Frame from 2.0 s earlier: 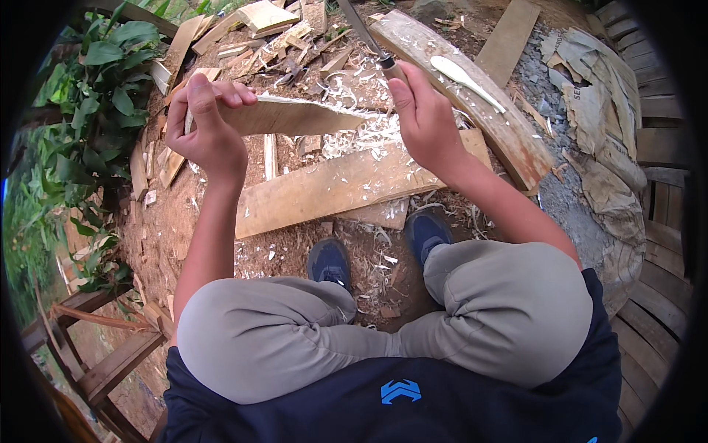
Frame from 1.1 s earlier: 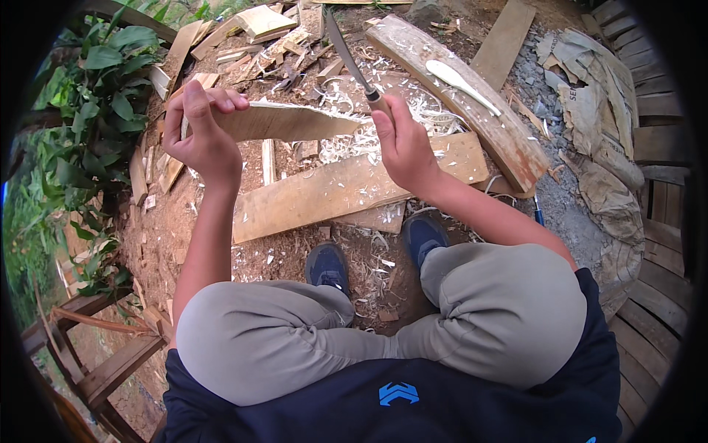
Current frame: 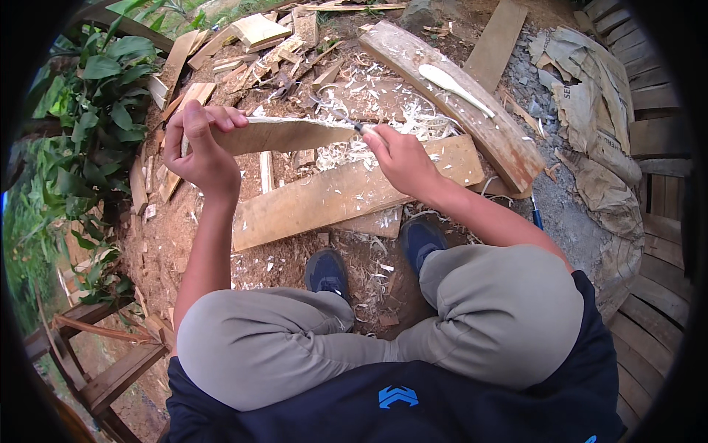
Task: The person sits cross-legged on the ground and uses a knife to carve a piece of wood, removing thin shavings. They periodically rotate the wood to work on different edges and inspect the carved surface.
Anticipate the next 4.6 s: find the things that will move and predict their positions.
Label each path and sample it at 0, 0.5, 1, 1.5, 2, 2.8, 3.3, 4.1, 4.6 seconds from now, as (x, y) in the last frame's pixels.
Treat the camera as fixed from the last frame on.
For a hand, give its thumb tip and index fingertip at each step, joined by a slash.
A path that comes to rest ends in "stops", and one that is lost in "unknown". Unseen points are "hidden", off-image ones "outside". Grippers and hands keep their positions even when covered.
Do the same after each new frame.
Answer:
carving knife with wooden handle: (356, 126) (364, 71) (357, 80) (348, 102) (352, 133) (349, 84) (348, 135) (349, 140) (358, 132)
flat tapered wood piece: (274, 135) (267, 133) (276, 130) (273, 131) (271, 131) (272, 131) (278, 131) (261, 136) (248, 142)
left hand: (192, 101)/(211, 115) (182, 103)/(199, 121) (183, 100)/(198, 118) (176, 102)/(191, 118) (179, 103)/(194, 120) (180, 98)/(198, 116) (183, 101)/(197, 118) (188, 105)/(206, 119) (200, 97)/(220, 106)
right hand: (371, 135)/(376, 134) (379, 109)/(379, 107) (367, 124)/(370, 124) (372, 130)/(371, 145) (367, 132)/(374, 153) (372, 115)/(368, 150) (363, 144)/(373, 166) (364, 154)/(374, 174) (378, 143)/(385, 152)

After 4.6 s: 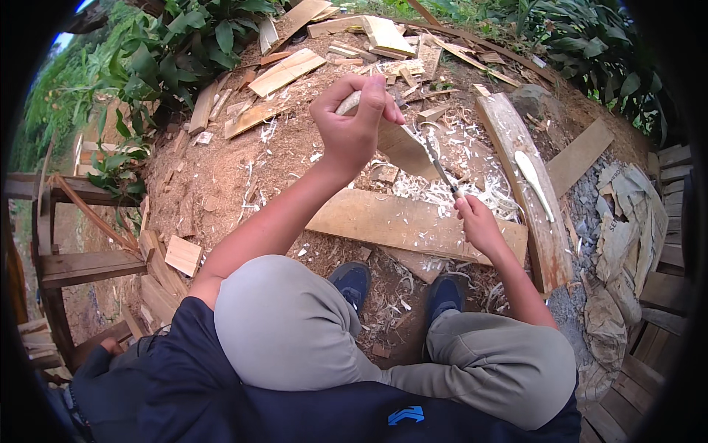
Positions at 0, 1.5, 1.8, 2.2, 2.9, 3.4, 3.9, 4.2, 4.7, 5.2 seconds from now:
carving knife with wooden handle: (446, 179) (440, 184) (444, 188) (443, 187) (443, 185) (479, 183) (477, 218) (465, 224) (469, 228) (469, 228)
flat tapered wood piece: (396, 144) (398, 144) (401, 143) (399, 142) (395, 140) (387, 137) (395, 136) (407, 151) (500, 173) hidden
left hand: (378, 77)/(387, 97) (373, 81)/(381, 100) (370, 78)/(374, 101) (368, 78)/(372, 103) (361, 76)/(366, 100) (345, 69)/(351, 90) (373, 71)/(380, 90) (419, 98)/(420, 117) (492, 210)/(492, 115) (287, 204)/(290, 199)
right hand: (459, 197)/(458, 207) (451, 211)/(456, 210) (451, 213)/(456, 212) (453, 211)/(456, 212) (453, 209)/(453, 214) (489, 198)/(478, 214) (498, 232)/(502, 223) (485, 222)/(495, 198) (464, 184)/(461, 166) unknown

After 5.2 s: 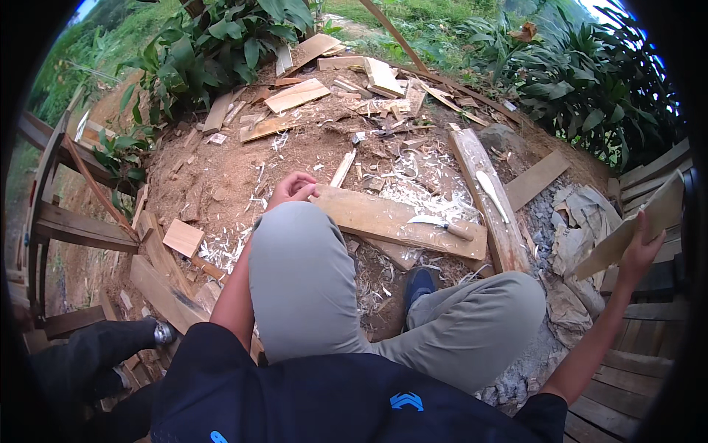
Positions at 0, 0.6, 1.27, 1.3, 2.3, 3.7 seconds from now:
flat tapered wood piece: (635, 227) hidden hidden hidden hidden (492, 265)
left hand: (312, 185)/(314, 183) (272, 208)/(275, 203) (292, 246)/(295, 235) (293, 249)/(295, 236) (295, 265)/(303, 262) (197, 241)/(197, 246)
right hand: (642, 215)/(651, 214) (563, 275)/(573, 271) (517, 250)/(511, 229) (509, 256)/(503, 236) (509, 262)/(499, 230) (512, 276)/(508, 247)

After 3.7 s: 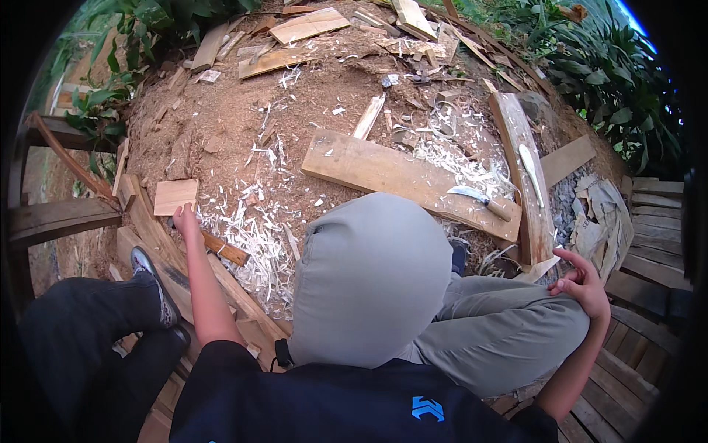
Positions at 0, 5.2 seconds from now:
left hand: (187, 201)/(187, 206) (305, 166)/(302, 157)
right hand: (557, 288)/(556, 252) (546, 266)/(554, 260)

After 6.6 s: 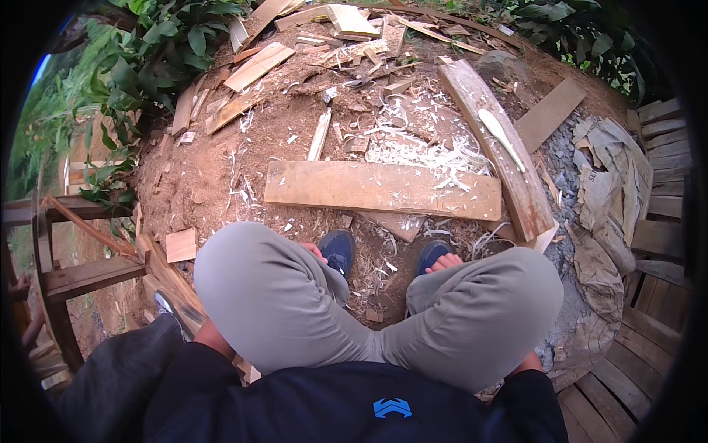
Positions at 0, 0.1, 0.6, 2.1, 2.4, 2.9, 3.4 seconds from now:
left hand: (326, 264)/(317, 265) (336, 272)/(326, 273) (343, 276)/(324, 279) outside unknown
right hand: (432, 278)/(432, 273) (424, 282)/(425, 277) (425, 286)/(424, 280) outside (611, 395)/(597, 397) (643, 296)/(637, 313) (680, 276)/(676, 281)

